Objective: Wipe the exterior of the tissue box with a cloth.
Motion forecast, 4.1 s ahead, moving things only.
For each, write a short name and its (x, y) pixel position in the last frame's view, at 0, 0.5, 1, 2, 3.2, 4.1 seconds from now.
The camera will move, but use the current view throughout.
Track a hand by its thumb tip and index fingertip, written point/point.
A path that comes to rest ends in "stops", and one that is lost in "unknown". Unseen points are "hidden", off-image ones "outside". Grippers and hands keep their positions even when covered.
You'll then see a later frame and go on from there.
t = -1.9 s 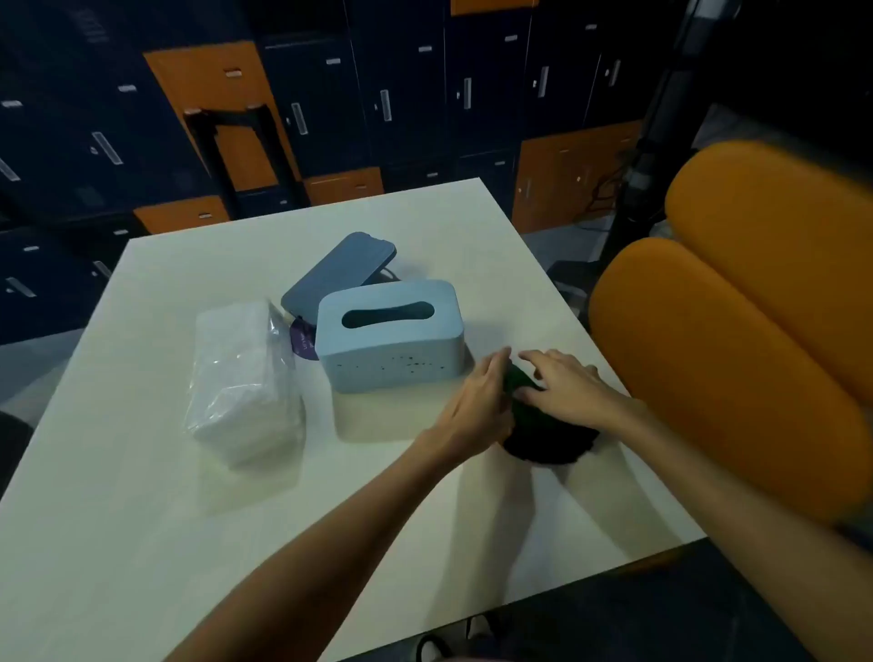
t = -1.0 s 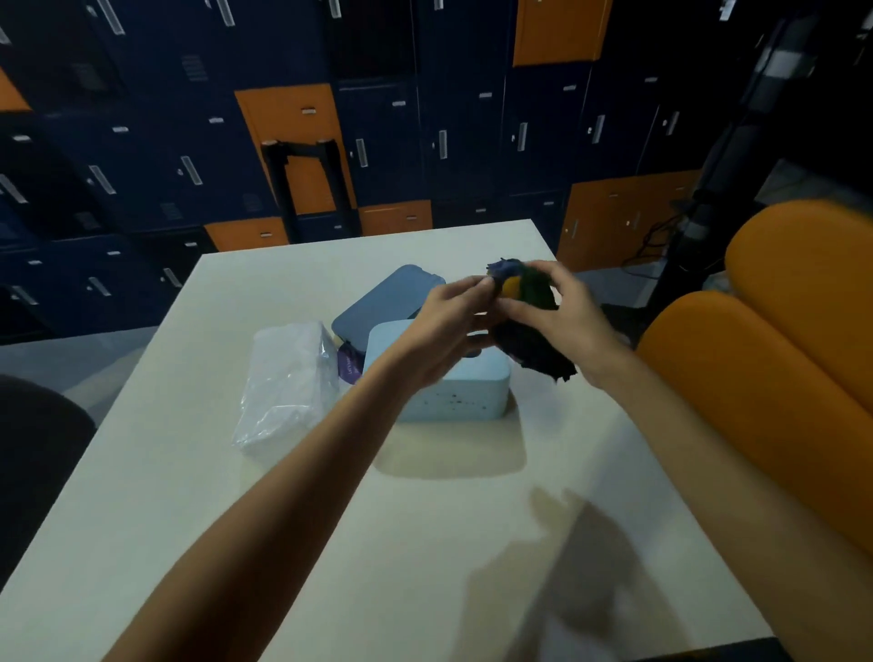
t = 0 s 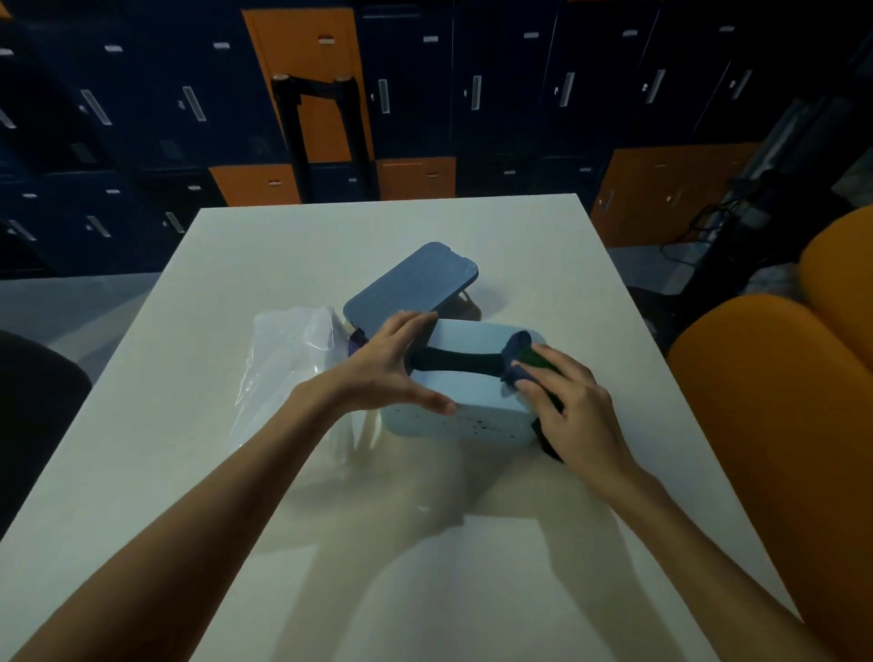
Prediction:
dark green and yellow cloth: (535, 385) (528, 404) (545, 406) (507, 341) (457, 338) (411, 338)
left hand: (454, 402)/(442, 317) (458, 400)/(441, 314) (461, 398)/(441, 313) (432, 402)/(411, 321) (438, 407)/(407, 321) (438, 407)/(408, 321)
right hand: (522, 387)/(517, 362) (522, 411)/(516, 379) (547, 413)/(534, 380) (490, 311)/(479, 301) (442, 314)/(434, 297) (406, 346)/(391, 317)

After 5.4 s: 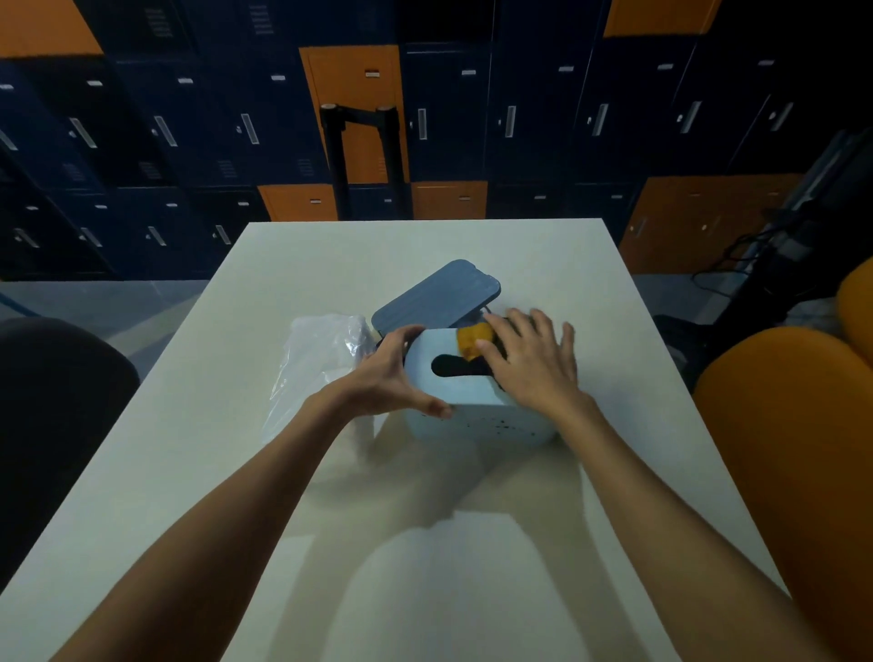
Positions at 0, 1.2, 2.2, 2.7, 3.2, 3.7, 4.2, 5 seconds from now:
dark green and yellow cloth: (491, 345) (590, 407) (522, 442) (525, 439) (512, 431) (520, 435) (475, 458) (542, 439)
left hand: (451, 411)/(429, 334) (497, 353)/(491, 323) (530, 368)/(517, 380) stops
right hand: (484, 338)/(489, 313) (606, 372)/(590, 354) (518, 451)/(569, 403) (517, 435)/(553, 422) (508, 430)/(543, 428) (520, 435)/(551, 421) (473, 428)/(507, 424) (552, 414)/(568, 418)

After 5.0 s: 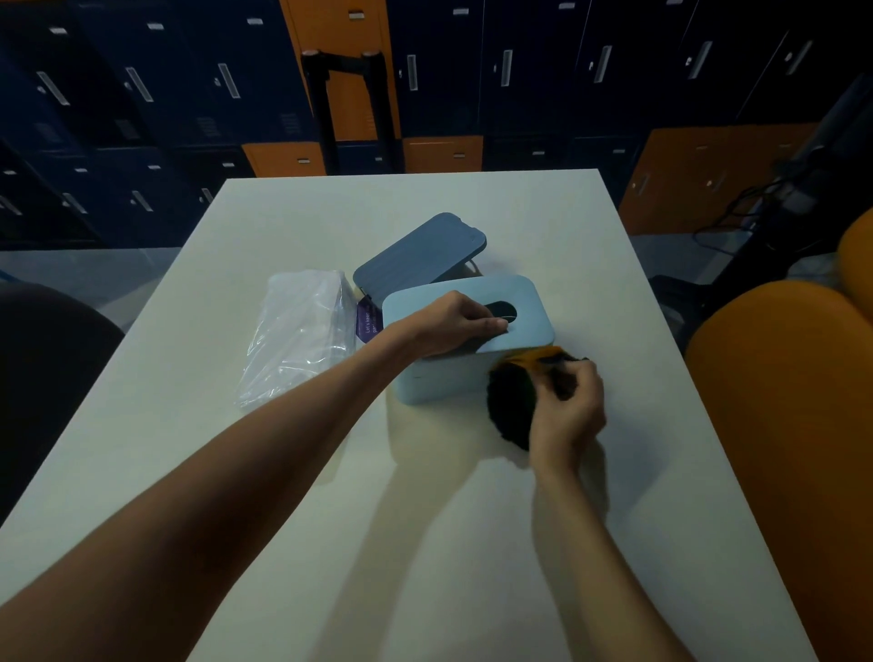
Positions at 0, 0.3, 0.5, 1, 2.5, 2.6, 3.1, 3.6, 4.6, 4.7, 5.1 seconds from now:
light blue tissue box: (467, 338) (467, 342) (468, 340) (468, 341) (467, 342) (466, 341) (467, 339) (466, 338) (456, 344) (454, 349) (450, 353)
dark green and yellow cloth: (522, 392) (422, 415) (475, 405) (442, 413) (448, 400) (421, 405) (426, 411) (515, 401) (556, 404) (569, 406) (575, 413)
left hand: (508, 320)/(496, 337) (507, 320)/(498, 333) (507, 322)/(497, 336) (507, 319)/(496, 336) (507, 320)/(498, 334) (506, 320)/(496, 336) (508, 320)/(496, 336) (508, 319)/(497, 331) (494, 322)/(469, 347) (487, 323)/(450, 345) (538, 349)/(483, 366)
right hand: (533, 367)/(549, 370) (428, 390)/(445, 394) (486, 384)/(501, 382) (443, 390)/(463, 381) (451, 378)/(460, 372) (417, 379)/(423, 377) (429, 377)/(436, 379) (523, 375)/(522, 371) (558, 382)/(572, 355) (577, 382)/(592, 360) (588, 387)/(602, 367)

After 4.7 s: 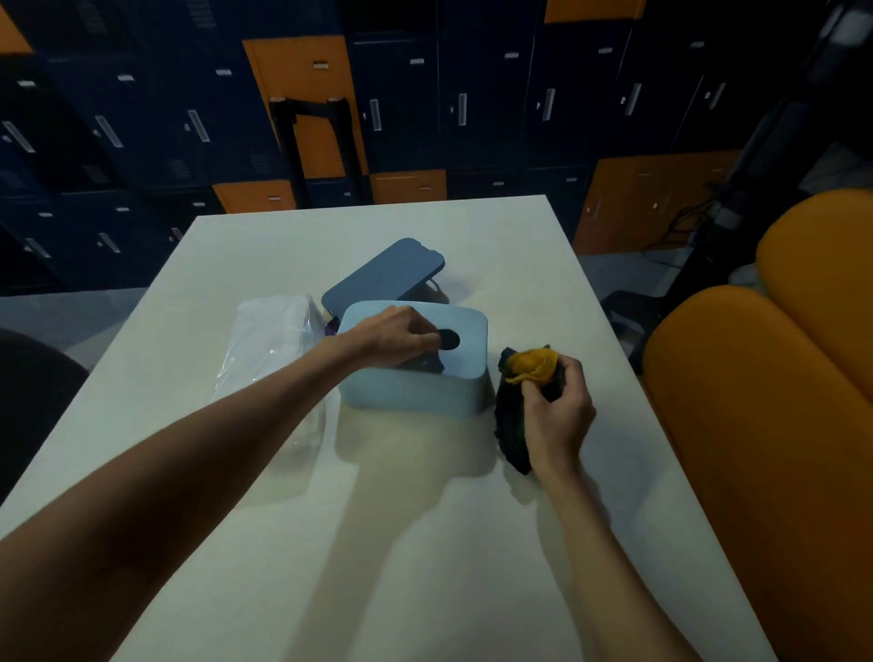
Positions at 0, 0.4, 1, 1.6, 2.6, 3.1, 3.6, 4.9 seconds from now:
light blue tissue box: (415, 358) (411, 360) (404, 364) (402, 367) (398, 366) (398, 364) (415, 382) (414, 368)
dark green and yellow cloth: (522, 403) (528, 409) (429, 460) (455, 423) (443, 423) (432, 437) (515, 439) (402, 469)
left hand: (445, 332)/(411, 354) (491, 353)/(442, 370) (470, 356)/(422, 385) (468, 358)/(425, 386) (463, 353)/(423, 387) (467, 351)/(435, 385) (471, 399)/(422, 391) (460, 349)/(426, 371)
right hand: (528, 380)/(539, 358) (538, 383)/(548, 365) (447, 432)/(453, 405) (479, 391)/(466, 378) (466, 395)/(472, 365) (428, 411)/(473, 374) (516, 414)/(543, 371) (423, 438)/(440, 406)

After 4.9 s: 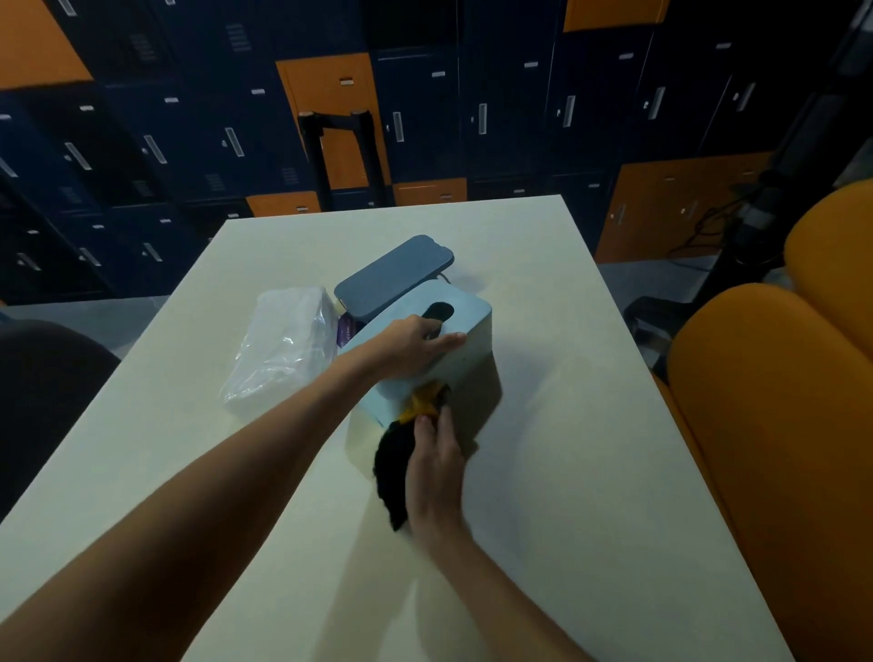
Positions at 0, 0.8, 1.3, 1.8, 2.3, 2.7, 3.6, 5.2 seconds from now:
dark green and yellow cloth: (404, 448) (451, 397) (451, 398) (401, 449) (393, 452) (426, 419) (441, 435) (489, 327)
right hand: (425, 417)/(443, 389) (472, 351)/(464, 333) (466, 369)/(461, 353) (426, 417)/(414, 411) (383, 418)/(435, 383) (410, 406)/(443, 366) (433, 424)/(438, 406) (486, 346)/(509, 304)

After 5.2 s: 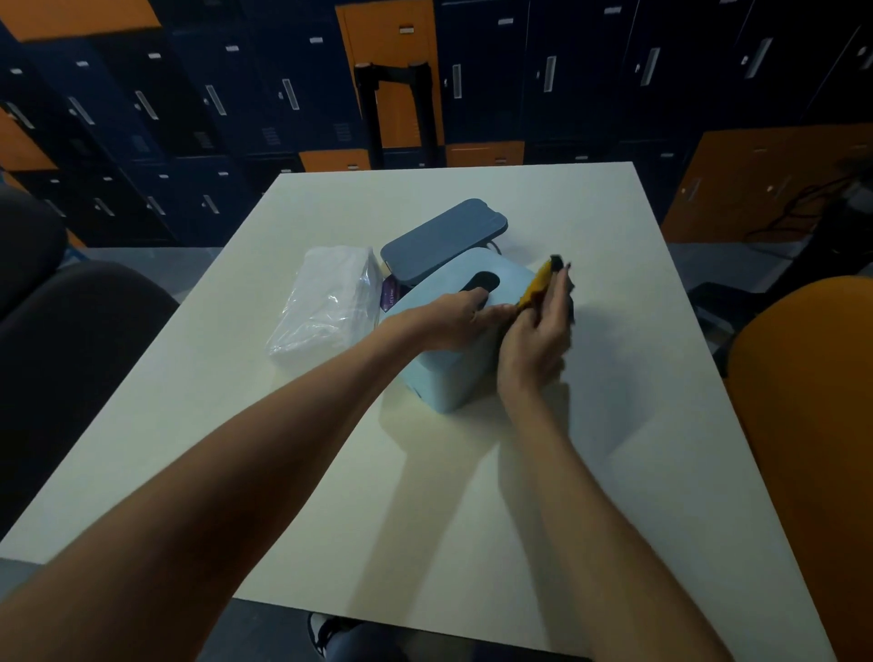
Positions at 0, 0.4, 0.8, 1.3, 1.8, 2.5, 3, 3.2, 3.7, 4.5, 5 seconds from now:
light blue tissue box: (461, 328) (461, 327) (462, 323) (462, 324) (458, 328) (466, 328) (453, 320) (451, 317) (448, 316) (442, 318) (442, 320)
dark green and yellow cloth: (540, 300) (501, 369) (482, 373) (456, 378) (546, 411) (589, 406) (514, 427) (474, 395) (469, 391) (514, 334) (490, 313)
left hand: (509, 306)/(477, 323) (508, 305)/(479, 322) (507, 305)/(479, 323) (507, 306)/(480, 322) (488, 326)/(470, 330) (540, 307)/(502, 345) (515, 305)/(481, 337) (513, 302)/(484, 331) (514, 301)/(486, 325) (495, 293)/(465, 327) (451, 279)/(440, 311)
right hand: (535, 320)/(565, 277) (521, 339)/(552, 304) unknown

